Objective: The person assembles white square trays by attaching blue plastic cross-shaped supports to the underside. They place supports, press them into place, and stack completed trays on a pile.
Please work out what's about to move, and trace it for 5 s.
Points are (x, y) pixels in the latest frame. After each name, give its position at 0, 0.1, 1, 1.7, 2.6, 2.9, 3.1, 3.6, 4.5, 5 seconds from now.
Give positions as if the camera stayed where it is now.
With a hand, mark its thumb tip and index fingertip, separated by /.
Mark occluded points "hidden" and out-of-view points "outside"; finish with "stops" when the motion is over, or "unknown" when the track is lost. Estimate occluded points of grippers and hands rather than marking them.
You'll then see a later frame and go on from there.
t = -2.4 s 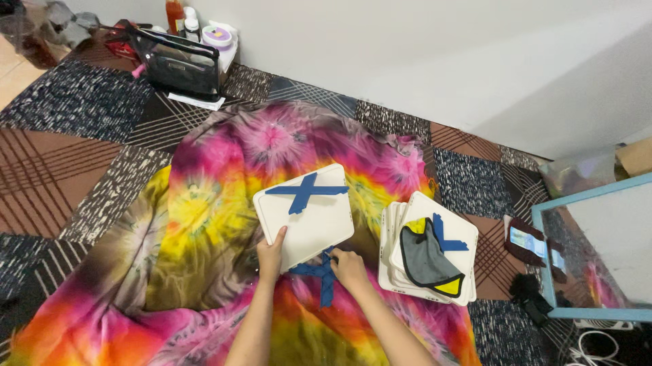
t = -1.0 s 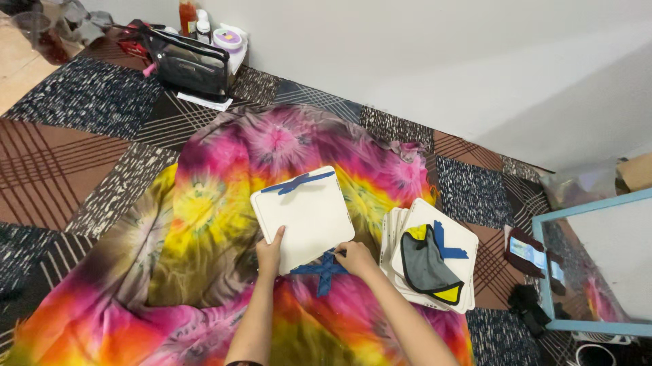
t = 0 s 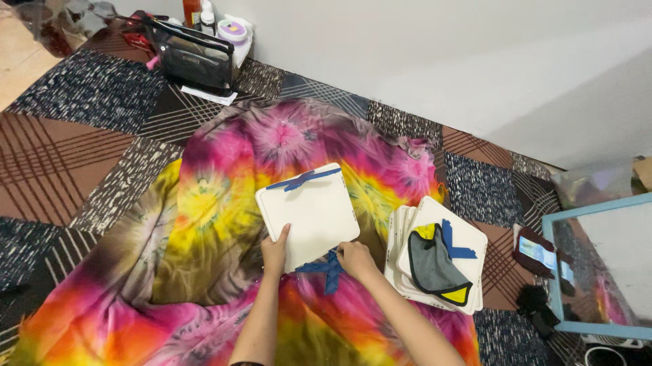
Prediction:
white square tray with two blue cross supports: (309, 217) (309, 215) (310, 217) (306, 219) (279, 198) (282, 204) stops
black-handled screwdriver: (337, 251) (337, 251) (330, 251) (344, 245) (325, 244) hidden hidden hidden hidden hidden
left hand: (287, 226)/(288, 230) (287, 226)/(288, 229) (288, 227)/(289, 229) (283, 234)/(285, 237) (283, 235)/(293, 235) (287, 240)/(294, 237) (290, 241)/(295, 238) stops
right hand: (338, 252)/(339, 251) (338, 252)/(339, 251) (335, 251)/(336, 252) (346, 249)/(344, 244) (331, 252)/(330, 244) stops

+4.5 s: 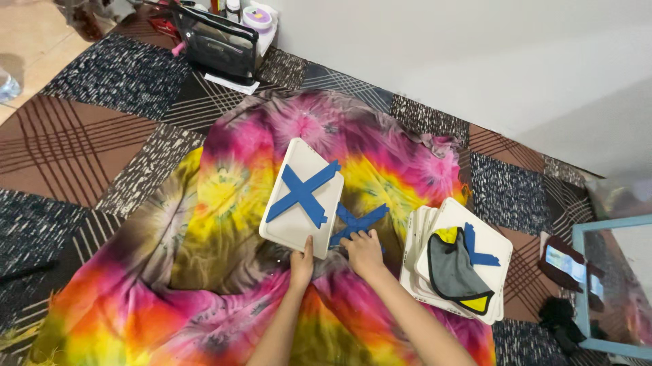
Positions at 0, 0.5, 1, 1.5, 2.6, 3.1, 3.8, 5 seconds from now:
white square tray with two blue cross supports: (303, 199) (300, 201) (299, 200) (304, 197) (331, 200) (443, 227) (416, 309) (429, 318)
black-handled screwdriver: hidden hidden hidden hidden (437, 223) (587, 261) (559, 254) (505, 273)
left hand: (309, 238)/(314, 240) (308, 240)/(312, 239) (307, 238)/(312, 238) (313, 238)/(314, 239) (384, 243)/(382, 230) (284, 210)/(291, 194) (384, 246)/(389, 222) (390, 244)/(397, 214)
right hand: (351, 250)/(343, 245) (345, 244)/(343, 242) (345, 246)/(341, 239) (345, 242)/(341, 235) (425, 221)/(415, 206) (564, 250)/(558, 230) (530, 249)/(519, 238) (525, 303)/(528, 273)

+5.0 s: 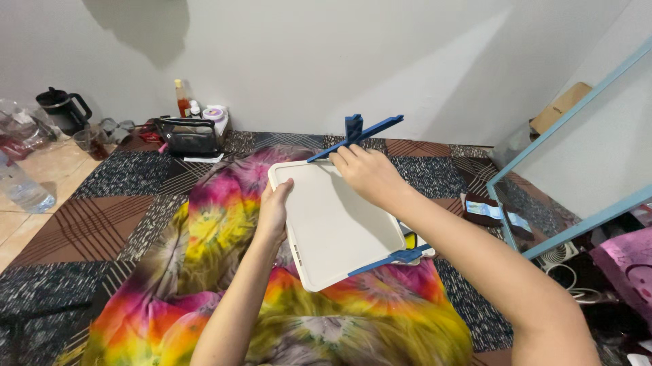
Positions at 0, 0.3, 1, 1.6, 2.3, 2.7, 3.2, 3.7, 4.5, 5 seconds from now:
white square tray with two blue cross supports: (336, 224) (335, 224) (326, 220) (290, 161) (296, 165) (310, 164) (312, 162) (309, 164) (290, 171) (276, 181)
black-handled screwdriver: (328, 159) (323, 159) (319, 165) (343, 141) (329, 178) (325, 196) (322, 200) (322, 203) (378, 141) (358, 177)
left hand: (290, 181)/(292, 167) (291, 181)/(292, 164) (288, 183)/(284, 162) (274, 190)/(273, 162) (268, 198)/(270, 183) (287, 209)/(296, 177) (289, 215)/(298, 177) (292, 219)/(297, 178) (283, 213)/(279, 191) (272, 207)/(269, 193)
right hand: (348, 172)/(337, 154) (342, 167)/(334, 150) (335, 164)/(332, 153) (340, 148)/(344, 137) (324, 186)/(322, 161) (320, 196)/(318, 174) (318, 198)/(311, 176) (318, 197)/(309, 179) (376, 156)/(384, 140) (356, 188)/(359, 182)

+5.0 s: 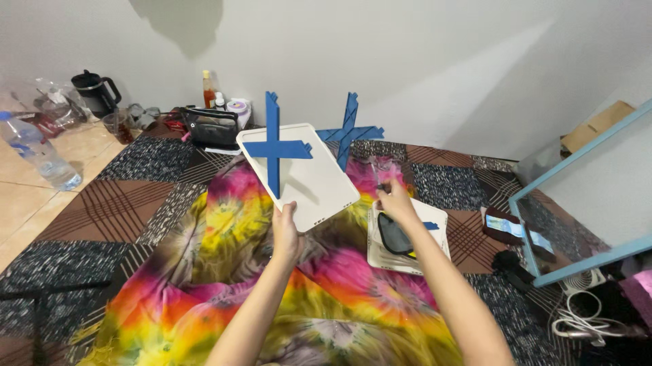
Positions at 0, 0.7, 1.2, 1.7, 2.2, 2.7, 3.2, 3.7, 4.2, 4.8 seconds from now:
white square tray with two blue cross supports: (298, 178) (287, 229) (308, 235) (288, 250) (301, 259) (305, 260) (298, 252) (305, 256) stops
black-handled screwdriver: (380, 180) (348, 243) (359, 248) (358, 202) (342, 233) hidden hidden hidden hidden hidden
left hand: (293, 204)/(291, 189) (283, 245)/(277, 239) (307, 256)/(313, 254) (253, 234)/(253, 235) (265, 225)/(258, 221) (272, 279)/(273, 289) (252, 243)/(255, 237) (269, 249)/(270, 259) (260, 238)/(274, 250) (265, 244)/(270, 263)
right hand: (377, 190)/(381, 185) (346, 243)/(344, 237) (357, 247)/(365, 238) (352, 210)/(355, 198) (340, 239)/(341, 232) (310, 207)/(313, 204) (344, 231)/(350, 228) (340, 237)/(348, 240) (333, 236)/(341, 245) (336, 240)/(342, 243)

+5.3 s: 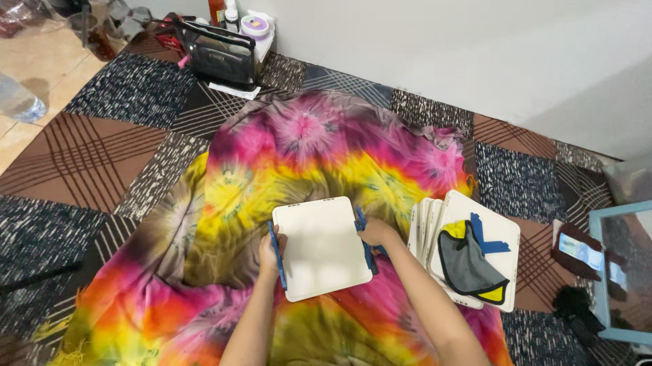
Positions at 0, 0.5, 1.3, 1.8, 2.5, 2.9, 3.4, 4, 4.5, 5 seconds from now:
white square tray with two blue cross supports: (322, 248) (320, 243) (320, 238) (373, 128) (375, 160) (363, 190) (367, 187) (401, 225) (403, 270) (402, 268)
left hand: (274, 225)/(277, 249) (272, 224)/(275, 248) (263, 208)/(279, 223) (340, 240)/(328, 206) (392, 246)/(382, 223) (402, 272)/(388, 245) (395, 270)/(388, 245) (332, 234)/(294, 196) (317, 233)/(316, 219) (322, 239)/(319, 219)
right hand: (359, 231)/(366, 230) (358, 229)/(368, 239) (364, 227)/(365, 232) (443, 204)/(428, 190) (495, 247)/(454, 232) (451, 219)/(426, 212) (454, 212)/(432, 206) (467, 212)/(447, 205) (547, 253)/(479, 236) (561, 257)/(504, 244)

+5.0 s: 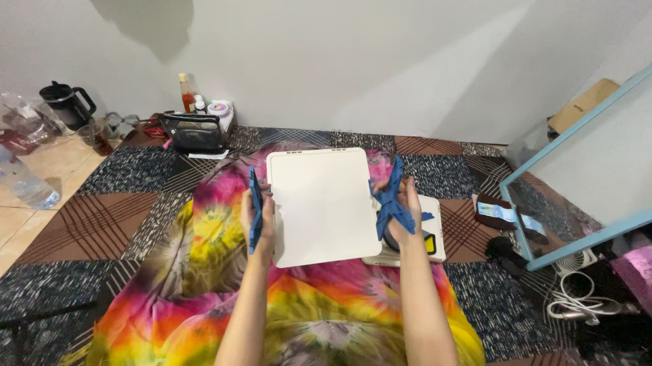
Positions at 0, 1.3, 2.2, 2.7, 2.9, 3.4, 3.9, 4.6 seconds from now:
white square tray with two blue cross supports: (323, 206) (313, 199) (280, 252) (303, 245) (311, 247) stops
black-handled screwdriver: hidden hidden (333, 247) (346, 231) hidden hidden hidden hidden
grey and yellow cloth: (428, 243) (428, 243) (428, 243) (428, 243) (411, 232) (419, 236) (418, 247) (407, 215)
bunch of blue cross supports: (426, 216) (426, 216) (426, 216) (426, 216) (426, 216) (426, 216) (426, 216) (355, 208)
left hand: (269, 199)/(264, 188) (283, 207)/(290, 203) (215, 235)/(230, 248) (244, 222)/(254, 235) (256, 220)/(265, 230) (223, 199)/(227, 199) (402, 224)/(395, 210) (367, 217)/(366, 207)
right hand: (417, 177)/(386, 181) (361, 221)/(361, 215) (334, 255)/(341, 247) (351, 229)/(352, 224) (377, 211)/(394, 195) (417, 218)/(430, 218) (424, 229)/(427, 234) (413, 201)/(419, 191)

